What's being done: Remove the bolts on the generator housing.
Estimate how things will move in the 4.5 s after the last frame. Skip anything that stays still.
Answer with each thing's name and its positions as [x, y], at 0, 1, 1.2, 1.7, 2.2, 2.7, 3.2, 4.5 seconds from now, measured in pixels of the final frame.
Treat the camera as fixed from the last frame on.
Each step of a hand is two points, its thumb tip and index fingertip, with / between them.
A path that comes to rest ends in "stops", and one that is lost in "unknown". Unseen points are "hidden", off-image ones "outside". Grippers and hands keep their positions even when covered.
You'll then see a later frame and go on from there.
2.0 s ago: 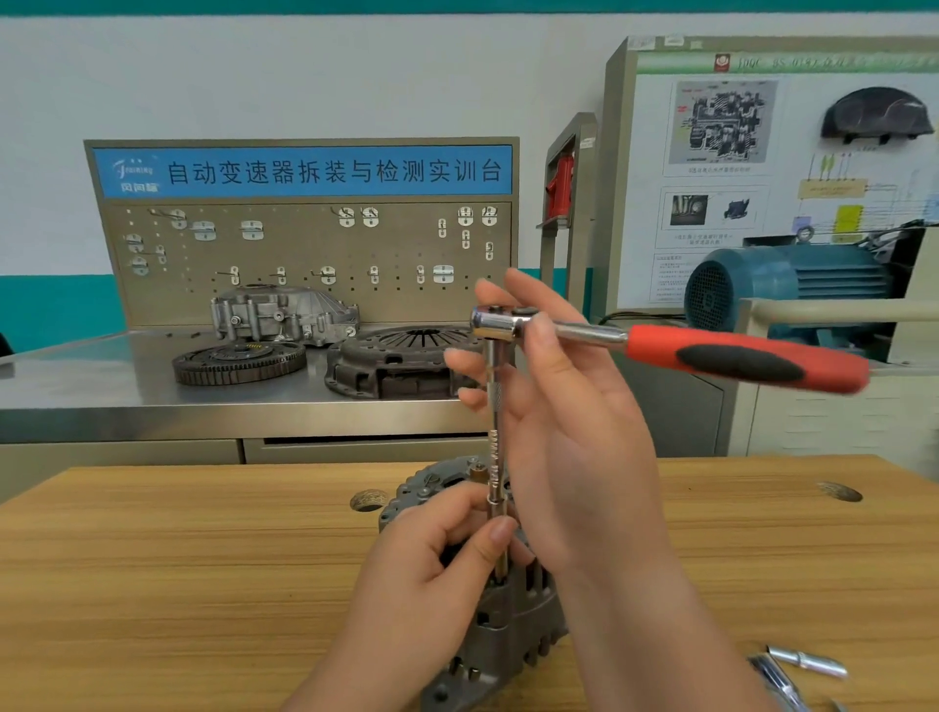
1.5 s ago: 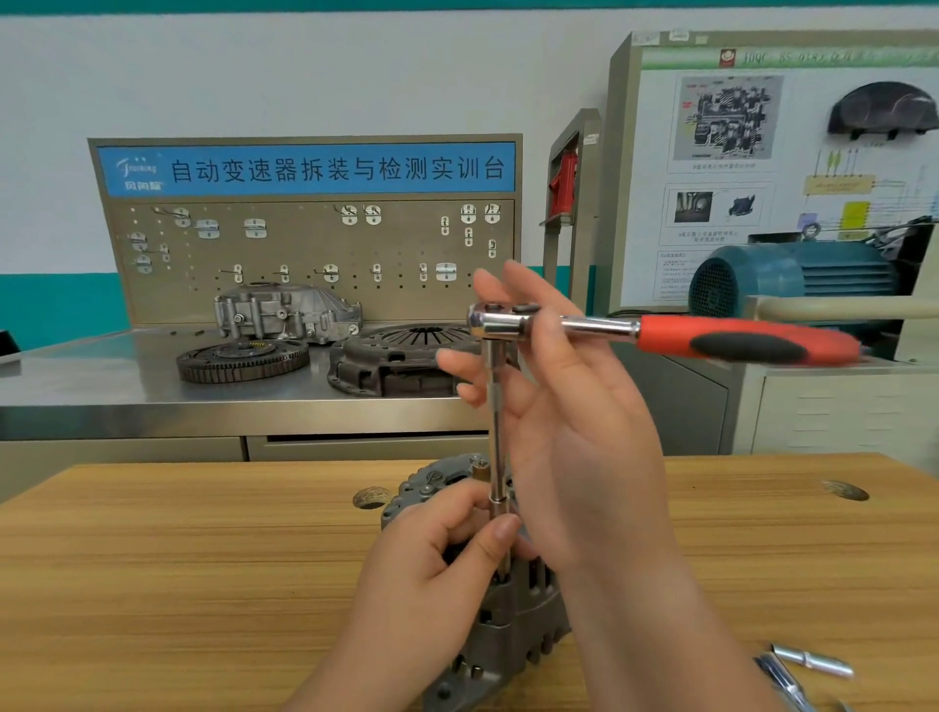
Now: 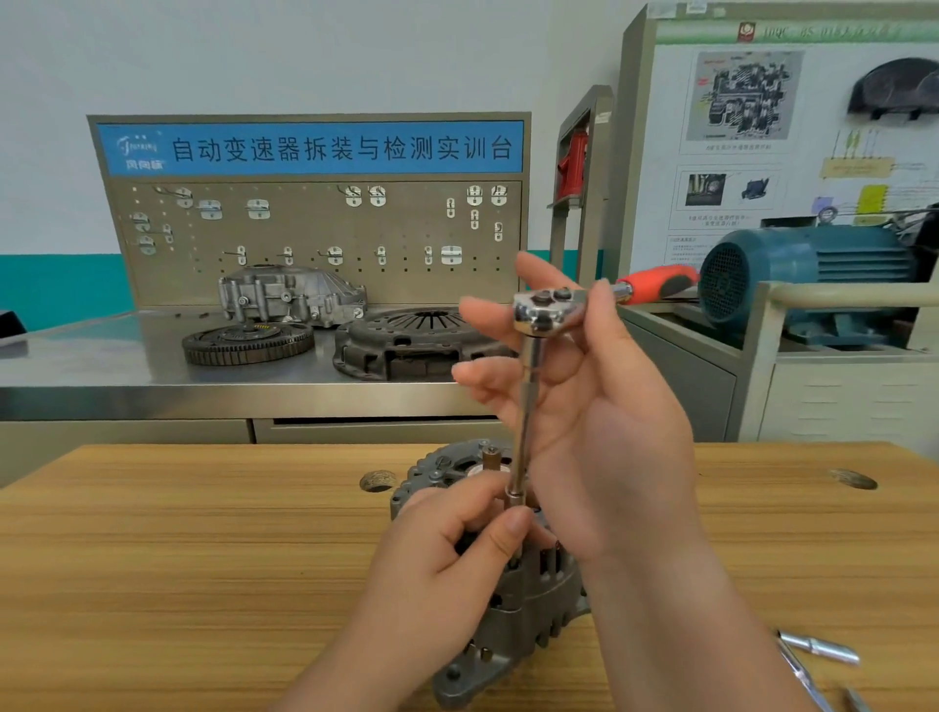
red-handled ratchet wrench with extension and socket: [565, 307] [554, 304] [591, 309] [596, 309] [597, 306] [560, 303] [560, 303] [598, 305]
left hand: [538, 508]/[556, 495] [531, 502]/[549, 521] [532, 504]/[545, 512] [535, 496]/[544, 501] [542, 498]/[549, 518] [547, 498]/[549, 492] [540, 506]/[547, 485] [536, 505]/[546, 506]
right hand: [582, 292]/[506, 265] [570, 285]/[515, 259] [545, 306]/[523, 258] [546, 303]/[524, 255] [549, 295]/[517, 255] [574, 282]/[526, 252] [589, 280]/[520, 254] [556, 293]/[528, 243]

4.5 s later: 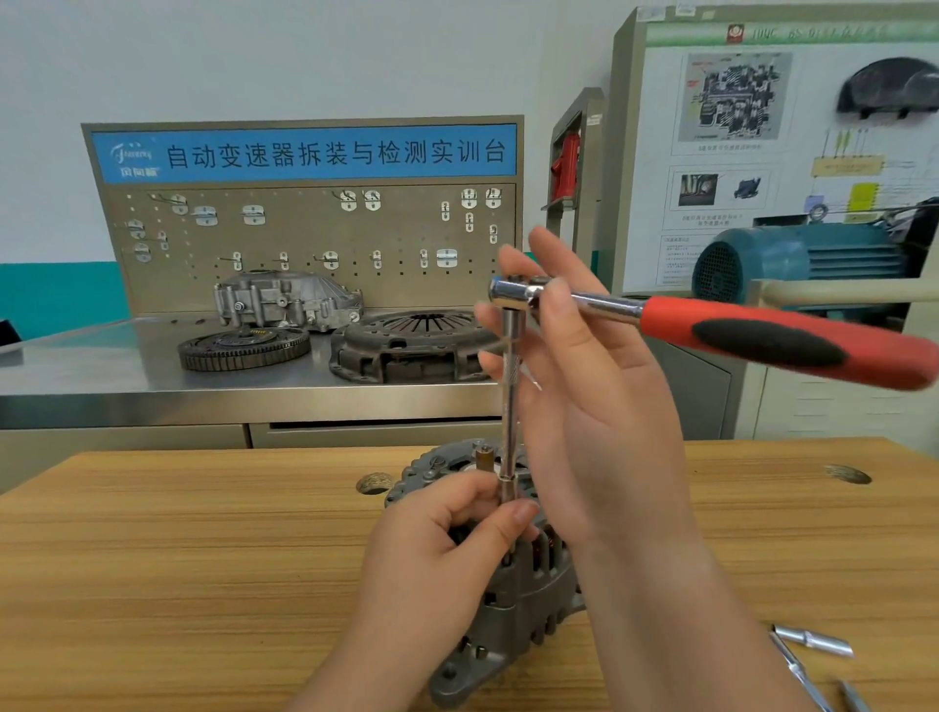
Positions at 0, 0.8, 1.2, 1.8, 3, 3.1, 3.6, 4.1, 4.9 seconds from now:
red-handled ratchet wrench with extension and socket: [584, 302] [509, 297] [552, 298] [569, 290] [578, 298] [545, 293] [550, 291] [554, 294] [585, 290]
left hand: [528, 502]/[537, 503] [533, 501]/[541, 487] [531, 504]/[552, 473] [526, 506]/[539, 484] [527, 497]/[531, 510] [533, 496]/[543, 493] [533, 485]/[552, 480] [526, 488]/[537, 498] [536, 496]/[527, 516]
right hand: [541, 290]/[512, 241] [517, 291]/[486, 252] [573, 284]/[489, 264] [523, 292]/[495, 259] [523, 288]/[493, 247] [552, 277]/[501, 251] [562, 274]/[512, 235] [576, 267]/[506, 238] [543, 277]/[503, 246]

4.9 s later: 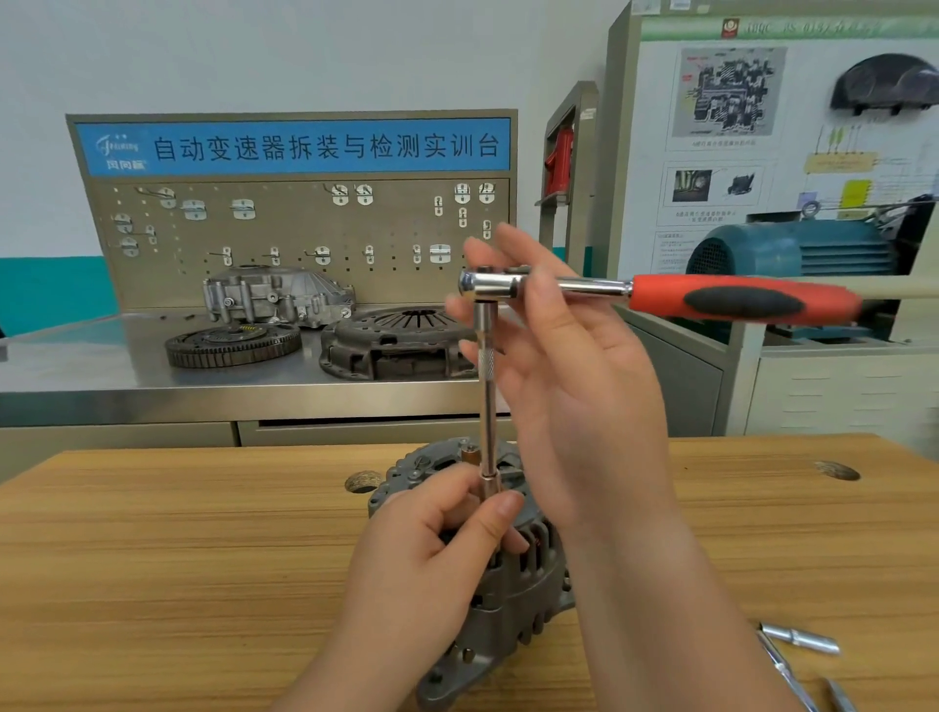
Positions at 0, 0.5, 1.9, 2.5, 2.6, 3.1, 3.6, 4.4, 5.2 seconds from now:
red-handled ratchet wrench with extension and socket: [569, 286] [573, 287] [532, 286] [530, 283] [563, 285] [562, 288] [567, 287] [560, 280] [536, 286]
left hand: [520, 497]/[512, 518] [508, 491]/[519, 501] [511, 489]/[536, 468] [514, 506]/[535, 475] [519, 503]/[526, 477] [522, 499]/[519, 507] [515, 510]/[522, 475] [513, 508]/[526, 473] [514, 511]/[540, 476]
right hand: [525, 273]/[484, 241] [529, 272]/[479, 243] [544, 264]/[488, 250] [544, 261]/[491, 238] [522, 277]/[498, 228] [510, 283]/[489, 228] [520, 280]/[490, 231] [523, 266]/[493, 221] [559, 270]/[476, 255]

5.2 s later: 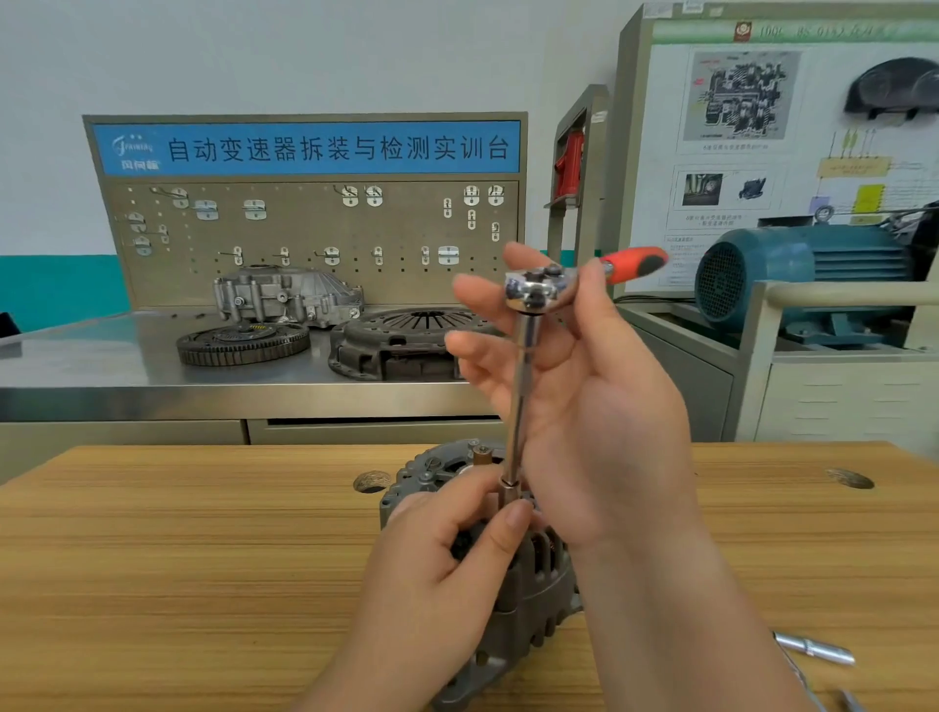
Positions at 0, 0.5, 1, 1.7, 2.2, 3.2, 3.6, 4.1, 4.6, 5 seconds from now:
red-handled ratchet wrench with extension and socket: [555, 288] [564, 286] [558, 289] [582, 292] [579, 291] [563, 284] [603, 285] [605, 279] [549, 284] [599, 279]
left hand: [528, 513]/[554, 478] [532, 510]/[547, 462] [534, 509]/[556, 469] [539, 490]/[533, 499] [530, 503]/[533, 501] [538, 511]/[552, 477] [533, 508]/[542, 488] [546, 510]/[545, 481] [548, 509]/[550, 480] [556, 516]/[550, 474]
right hand: [579, 273]/[495, 256] [591, 267]/[508, 255] [587, 265]/[483, 254] [527, 279]/[506, 221] [531, 279]/[500, 227] [585, 252]/[511, 223] [562, 255]/[518, 219] [572, 254]/[521, 221] [577, 255]/[508, 235] [558, 260]/[515, 219]

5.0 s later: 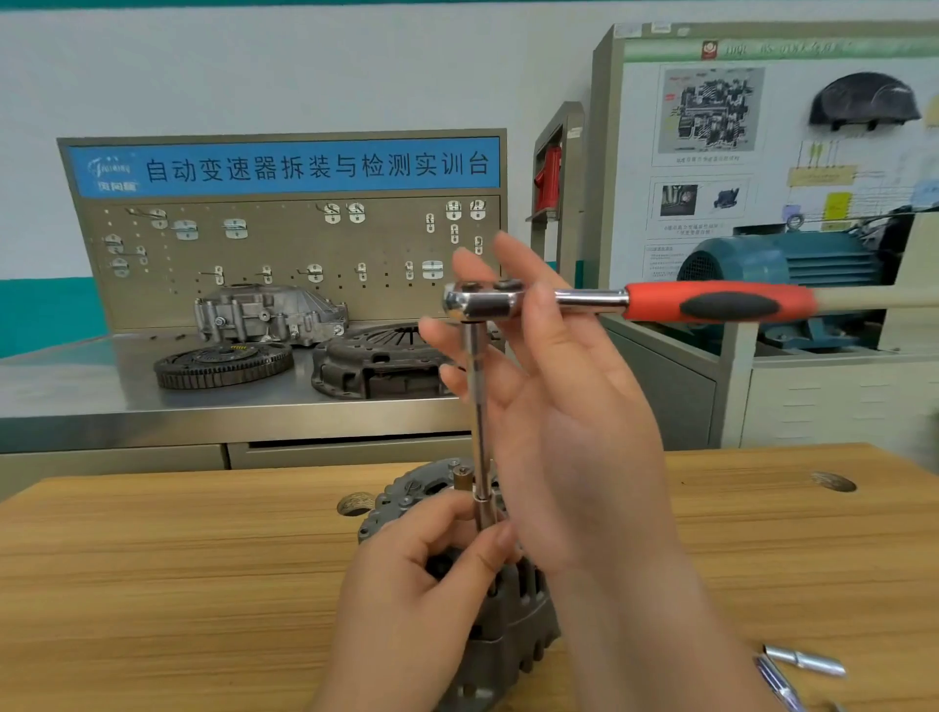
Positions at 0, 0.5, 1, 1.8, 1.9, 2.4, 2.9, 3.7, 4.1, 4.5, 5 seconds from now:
red-handled ratchet wrench with extension and socket: [566, 299] [565, 304] [536, 302] [552, 307] [574, 300] [529, 300] [546, 300] [575, 301] [565, 308] stops
left hand: [532, 542]/[527, 496] [521, 519]/[531, 495] [518, 517]/[527, 482] [527, 513]/[524, 491] [518, 526]/[525, 495] [505, 530]/[527, 482] [516, 526]/[534, 485] [514, 526]/[526, 491] [511, 522]/[520, 520] [520, 523]/[529, 532] [515, 513]/[533, 519]
right hand: [522, 282]/[479, 242] [524, 296]/[475, 250] [558, 273]/[493, 240] [487, 298]/[461, 240] [538, 284]/[487, 245] [555, 279]/[478, 246] [566, 270]/[484, 239] [533, 289]/[487, 245] [513, 294]/[485, 241] [507, 299]/[487, 236] [503, 297]/[480, 239]

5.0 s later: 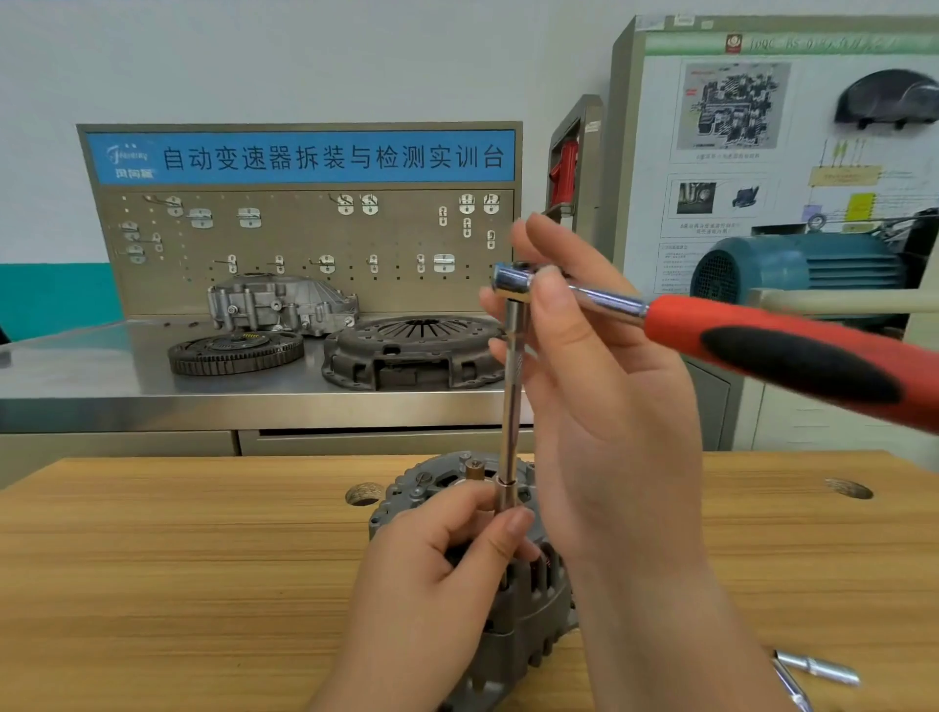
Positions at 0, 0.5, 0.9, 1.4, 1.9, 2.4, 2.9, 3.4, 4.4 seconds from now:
red-handled ratchet wrench with extension and socket: [590, 297] [593, 295] [592, 296] [579, 301] [597, 298] [603, 293] [589, 295] [577, 297] [481, 289]
left hand: [529, 508]/[547, 514] [543, 503]/[541, 482] [528, 532]/[547, 509] [532, 513]/[547, 487] [540, 505]/[544, 485] [548, 511]/[552, 498] [535, 516]/[544, 477] [530, 501]/[542, 480] [503, 470]/[524, 471]
right hand: [528, 286]/[506, 225] [543, 279]/[517, 227] [531, 283]/[515, 222] [504, 283]/[489, 219] [550, 276]/[511, 219] [558, 275]/[503, 220] [542, 280]/[503, 226] [508, 283]/[495, 219] [503, 293]/[461, 292]

